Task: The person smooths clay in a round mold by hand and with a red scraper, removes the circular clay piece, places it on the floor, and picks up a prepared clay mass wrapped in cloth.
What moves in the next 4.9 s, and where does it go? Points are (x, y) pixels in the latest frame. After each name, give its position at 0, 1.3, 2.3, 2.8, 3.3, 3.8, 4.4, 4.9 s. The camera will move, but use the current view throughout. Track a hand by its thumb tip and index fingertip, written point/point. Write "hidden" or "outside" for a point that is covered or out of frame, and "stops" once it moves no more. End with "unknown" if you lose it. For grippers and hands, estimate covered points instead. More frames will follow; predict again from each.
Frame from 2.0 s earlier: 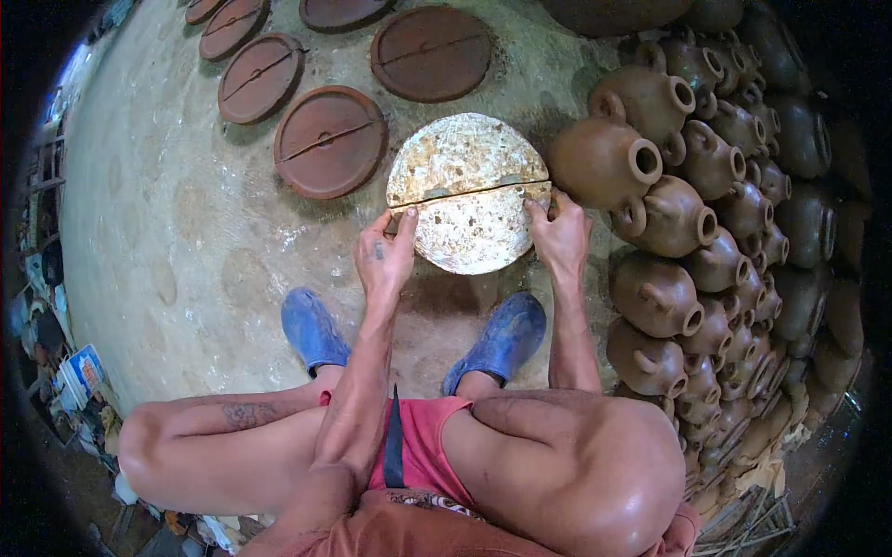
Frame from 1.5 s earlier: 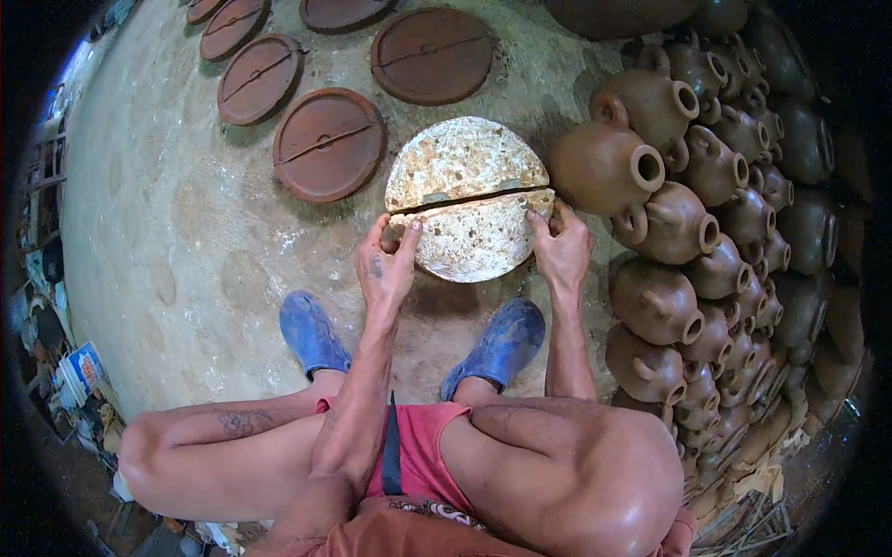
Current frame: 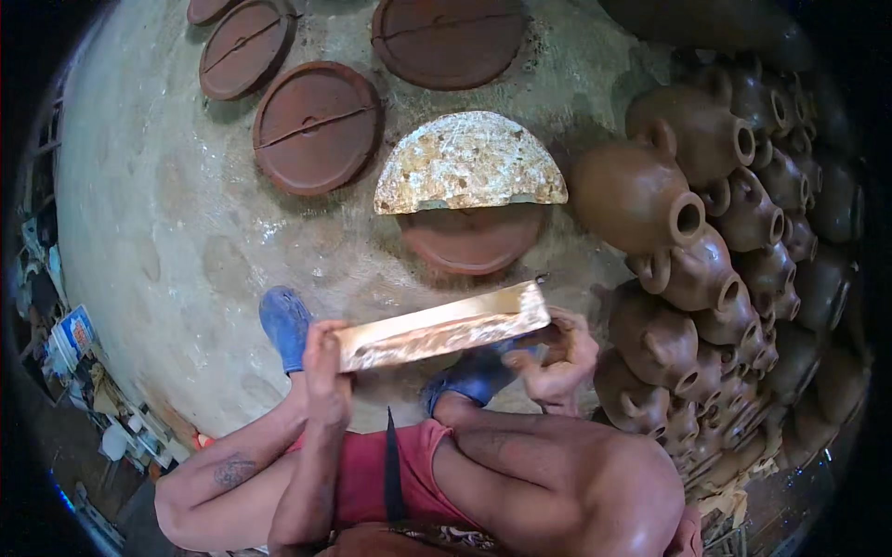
semicircular plaster mold half: (443, 329) (127, 290) (229, 283) (203, 292) stops
semicircular plaster mold half: (470, 164) (470, 164) (470, 164) (470, 164) (500, 163) (503, 161) (499, 159) (497, 155)
left hand: (329, 334)/(341, 324) (116, 308)/(123, 313) (226, 303)/(222, 307) (431, 220)/(445, 119) (467, 200)/(529, 117) (470, 200)/(533, 115) (466, 198)/(522, 117) (471, 197)/(530, 126)
right hand: (501, 345)/(541, 303) (476, 278)/(524, 229) (495, 260)/(534, 222) (466, 255)/(545, 215) (438, 257)/(525, 204) (451, 240)/(529, 203) (450, 240)/(527, 204) unknown

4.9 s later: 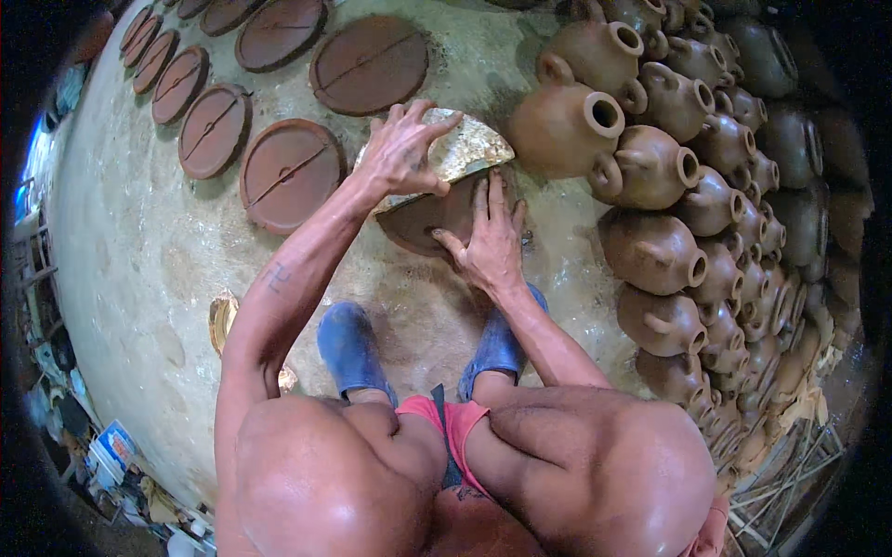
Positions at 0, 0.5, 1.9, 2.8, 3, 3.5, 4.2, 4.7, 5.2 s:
semicircular plaster mold half: (226, 324) (226, 324) (226, 324) (226, 324) (258, 350) (227, 277) (112, 484) hidden outside
semicircular plaster mold half: (445, 150) (431, 125) (247, 331) outside outside outside outside outside outside
left hand: (435, 191)/(460, 116) (421, 178)/(419, 91) (209, 358)/(226, 323) outside/(348, 545) outside/(379, 541) outside outside outside outside

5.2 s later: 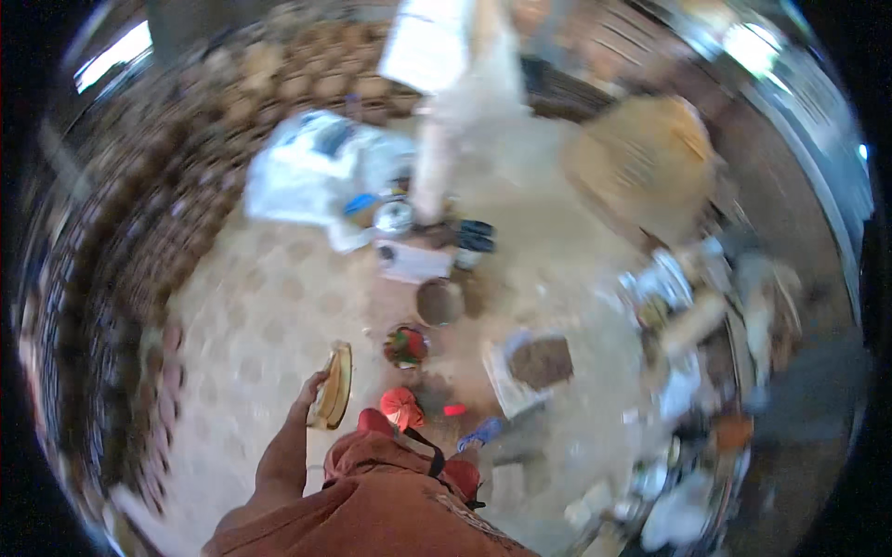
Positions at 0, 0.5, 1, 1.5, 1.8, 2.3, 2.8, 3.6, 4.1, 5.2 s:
semicircular plaster mold half: (465, 512) (597, 392) (502, 371) (433, 439) (451, 423) (450, 409) (423, 430) (420, 440) (426, 446) (429, 446)
semicircular plaster mold half: (333, 386) (399, 511) outside (436, 549) (439, 511) (433, 464) (410, 456) (421, 473) (429, 484) (435, 477)
left hand: (306, 368)/(315, 368) (356, 521)/(359, 499) (435, 549)/(426, 528) (442, 541)/(443, 527) (450, 528)/(447, 516) (431, 471)/(432, 464) (409, 458)/(407, 457) (409, 459)/(391, 454) (401, 446)/(388, 437) (398, 442)/(389, 437)
right hand: (516, 503)/(522, 502) (596, 396)/(597, 391) (511, 370)/(511, 359) (453, 419)/(445, 406) (474, 409)/(466, 396) (470, 407)/(465, 395) (445, 421)/(438, 409) (436, 427)/(429, 410) (439, 439)/(437, 420) (435, 432)/(435, 418)

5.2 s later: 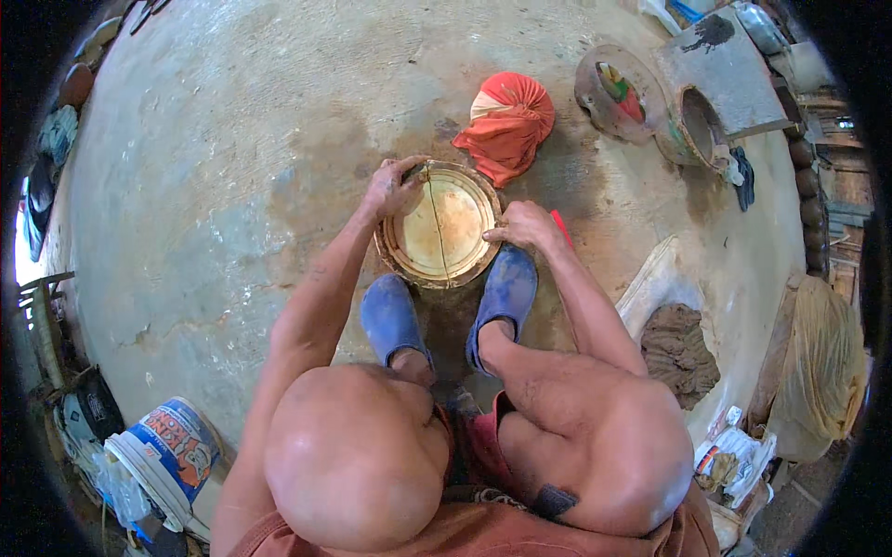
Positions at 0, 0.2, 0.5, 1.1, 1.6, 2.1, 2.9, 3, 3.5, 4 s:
orange cloth bundle: (506, 124) (506, 124) (506, 124) (492, 120) (523, 121) (472, 241) (425, 216) (430, 211) (460, 218) (450, 262)
left hand: (422, 178)/(426, 160) (421, 177)/(424, 159) (422, 179)/(423, 161) (410, 183)/(410, 168) (427, 171)/(430, 163) (426, 161)/(433, 162) (400, 150)/(423, 162) (398, 154)/(410, 160) (421, 157)/(430, 160) (419, 171)/(422, 163)
right hand: (484, 241)/(508, 232) (482, 241)/(508, 238) (483, 238)/(506, 239) (504, 127)/(532, 124) (528, 113)/(539, 101) (485, 247)/(487, 231) (419, 216)/(424, 202) (425, 212)/(428, 196) (464, 220)/(470, 206) (446, 263)/(449, 247)

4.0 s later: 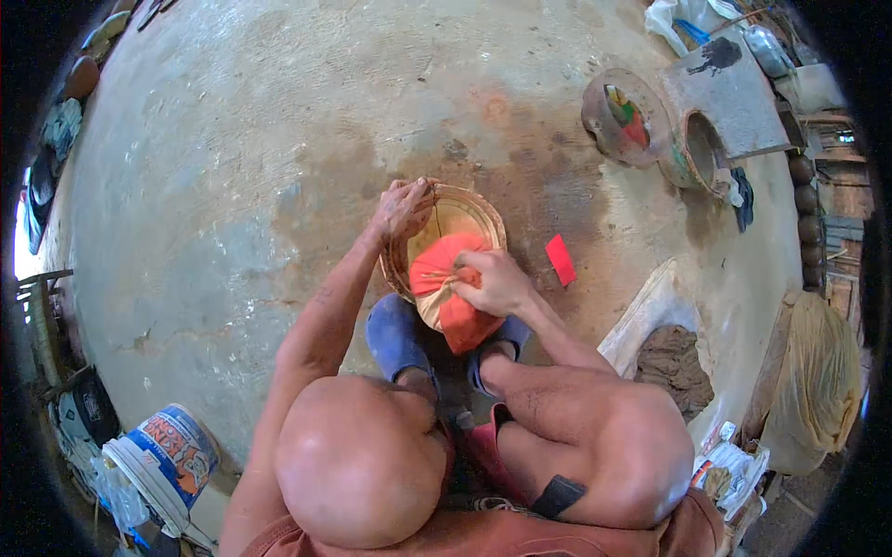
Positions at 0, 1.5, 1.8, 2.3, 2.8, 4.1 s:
orange cloth bundle: (456, 287) (501, 143) stops
left hand: (426, 191)/(428, 182) (394, 178)/(407, 180) (387, 172)/(396, 172) (339, 100)/(350, 81) (477, 147)/(471, 15) (476, 278)/(479, 197)
right hand: (452, 289)/(456, 273) (644, 294)/(660, 312) (651, 327)/(676, 339) (649, 327)/(656, 328) (623, 340)/(638, 347) (642, 350)/(650, 342)

